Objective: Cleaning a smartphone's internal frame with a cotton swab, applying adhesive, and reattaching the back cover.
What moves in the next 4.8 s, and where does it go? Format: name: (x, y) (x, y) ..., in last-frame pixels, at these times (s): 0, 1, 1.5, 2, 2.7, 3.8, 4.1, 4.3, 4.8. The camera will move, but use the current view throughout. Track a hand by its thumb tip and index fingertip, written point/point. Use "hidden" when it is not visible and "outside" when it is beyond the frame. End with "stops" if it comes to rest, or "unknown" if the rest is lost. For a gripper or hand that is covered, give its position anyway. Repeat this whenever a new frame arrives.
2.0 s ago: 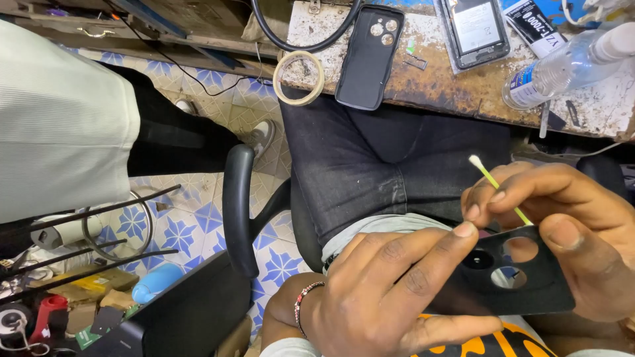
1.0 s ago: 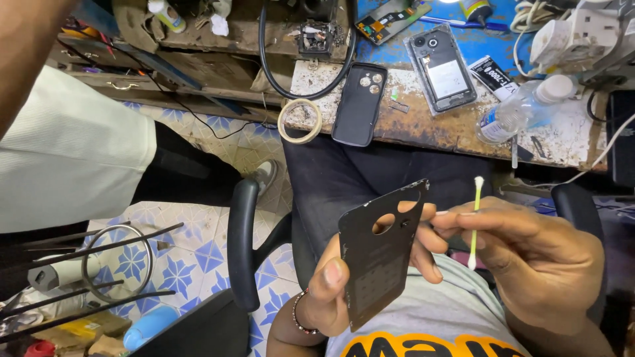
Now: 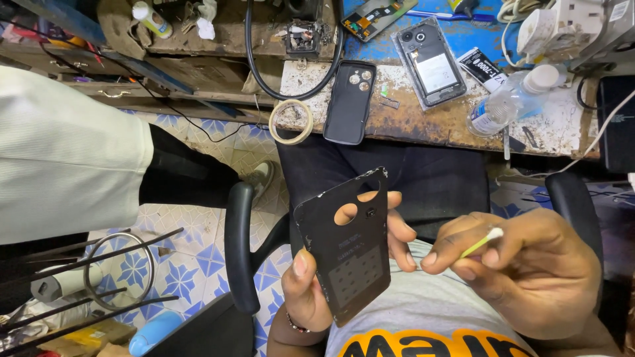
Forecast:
yellow-green cotton swab: (470, 251) (482, 264) hidden hidden (501, 317) (452, 253) (459, 256) (465, 260) (459, 263)
black phone back cover: (347, 244) (345, 238) (349, 238) (351, 241) (359, 243) (381, 250) (391, 246) (400, 249) (386, 260)
left hand: (305, 252)/(384, 196) (305, 247)/(388, 192) (307, 246)/(384, 190) (311, 247)/(387, 189) (320, 248)/(397, 194) (346, 265)/(428, 202) (360, 295)/(422, 209) (373, 302)/(426, 209) (351, 288)/(426, 214)
right hand: (467, 267)/(490, 259) (463, 274)/(455, 241) outside/(454, 352) outside (496, 326)/(495, 299) (430, 240)/(440, 232) (437, 244)/(446, 233) (441, 243)/(451, 236) (431, 243)/(445, 246)

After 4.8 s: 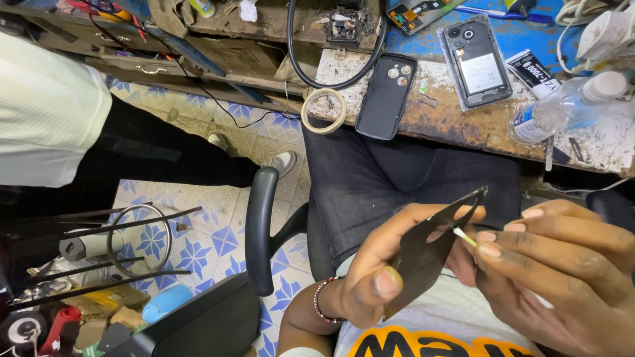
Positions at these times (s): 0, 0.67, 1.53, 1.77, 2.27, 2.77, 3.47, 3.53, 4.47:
yellow-green cotton swab: (501, 266) (555, 312) (627, 305) (615, 313) (618, 321) (574, 244) (451, 97) stops
black phone back cover: (425, 254) (420, 269) (447, 229) (447, 231) (448, 231) (379, 142) (372, 129) (378, 132) (497, 23)
left hand: (389, 276)/(469, 212) (375, 259)/(375, 242) (486, 264)/(425, 189) (485, 265)/(424, 191) (487, 268)/(424, 189) (408, 167)/(357, 117) (349, 113)/(391, 104) (349, 113)/(396, 103) (407, 59)/(437, 73)
right hand: (469, 243)/(486, 247) (542, 295)/(534, 296) (613, 292)/(602, 258) (589, 280)/(583, 250) (595, 302)/(578, 267) (540, 232)/(553, 239) (444, 117)/(453, 115) (441, 122)/(443, 130) (476, 43)/(502, 49)

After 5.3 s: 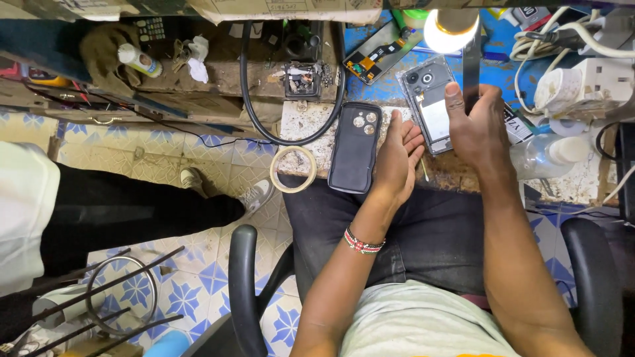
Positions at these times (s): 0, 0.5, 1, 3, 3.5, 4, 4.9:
black phone back cover: (472, 71) (473, 79) (547, 209) hidden hidden (498, 321) (396, 289)
smartphone with exposed internals: (434, 105) (434, 108) (428, 201) (457, 345) (450, 348) (427, 309) (373, 255)
left hand: (400, 111)/(412, 121) (438, 140)/(421, 120) (428, 266)/(412, 213) (421, 325)/(382, 292) (386, 278)/(447, 331) (357, 272)/(442, 253) (387, 255)/(394, 212)
right hand: (451, 82)/(471, 93) (462, 93)/(472, 103) (508, 253)/(489, 188) unknown

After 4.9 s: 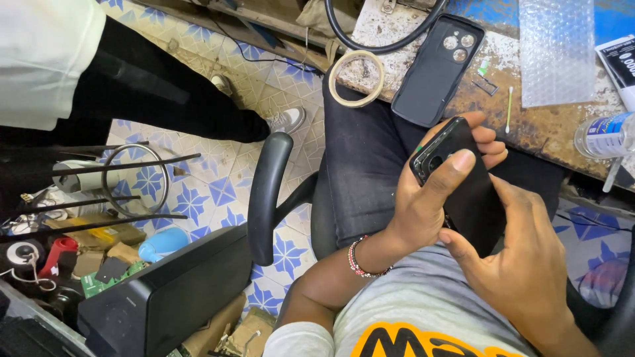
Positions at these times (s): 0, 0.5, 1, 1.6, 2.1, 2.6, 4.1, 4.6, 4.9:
black phone back cover: (464, 193) (493, 175) (503, 132) (512, 91) stops
smartphone with exposed internals: (433, 167) (449, 183) (429, 177) (432, 181) (444, 193) (450, 205) (450, 236) (453, 240) (451, 235)
left hand: (464, 157)/(479, 120) (382, 120)/(477, 119) (375, 106)/(468, 119) (376, 106)/(478, 123) (399, 122)/(488, 140) (415, 128)/(498, 153) (445, 181)/(491, 205) (451, 181)/(499, 210) (451, 179)/(495, 204)
right hand: (443, 234)/(495, 178) (509, 228)/(499, 198) unknown

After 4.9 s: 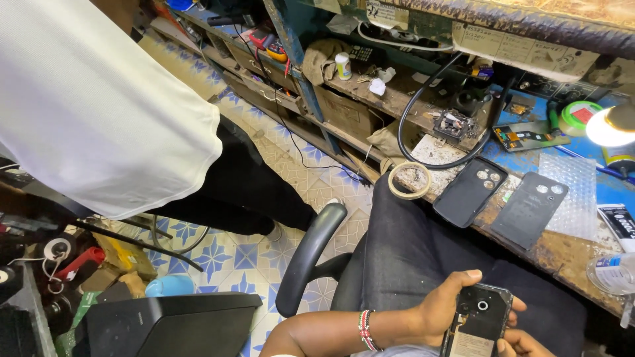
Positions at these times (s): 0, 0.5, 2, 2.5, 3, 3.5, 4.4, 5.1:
left hand: (481, 274)/(519, 305) (479, 272)/(518, 305) (465, 269)/(511, 300) (468, 270)/(512, 303) (466, 264)/(512, 299) (474, 270)/(515, 298) (482, 270)/(513, 310) (473, 272)/(520, 326)

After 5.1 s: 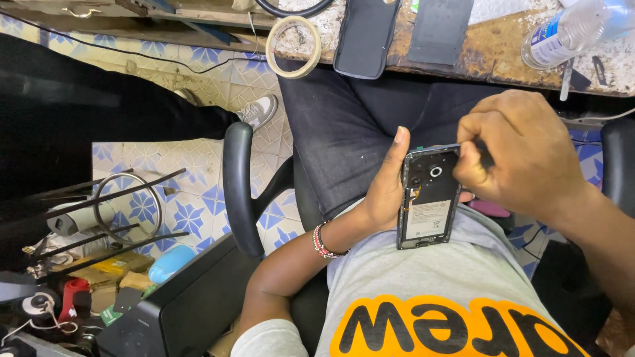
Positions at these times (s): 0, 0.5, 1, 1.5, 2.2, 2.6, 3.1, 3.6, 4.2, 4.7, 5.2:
smartphone with exposed internals: (431, 197) (439, 192) (440, 192) (439, 191) (435, 186) (436, 183) (437, 184) (434, 184) (430, 183) (422, 180) (421, 179)
left hand: (402, 131)/(464, 167) (417, 143)/(434, 141) (423, 165)/(430, 137) (418, 161)/(427, 146) (403, 189)/(417, 188) (401, 184)/(376, 212) (401, 191)/(402, 184) (390, 187)/(396, 189) (384, 177)/(384, 179) (357, 161)/(359, 165) (388, 193)/(386, 186)
right hand: (468, 139)/(471, 145) (468, 140)/(459, 148) (469, 144)/(459, 148) (470, 140)/(461, 146) (467, 133)/(455, 139) (472, 131)/(463, 138) (475, 132)/(466, 139) (470, 133)/(462, 141) (472, 134)/(463, 142) (465, 134)/(456, 136) (465, 132)/(456, 135)

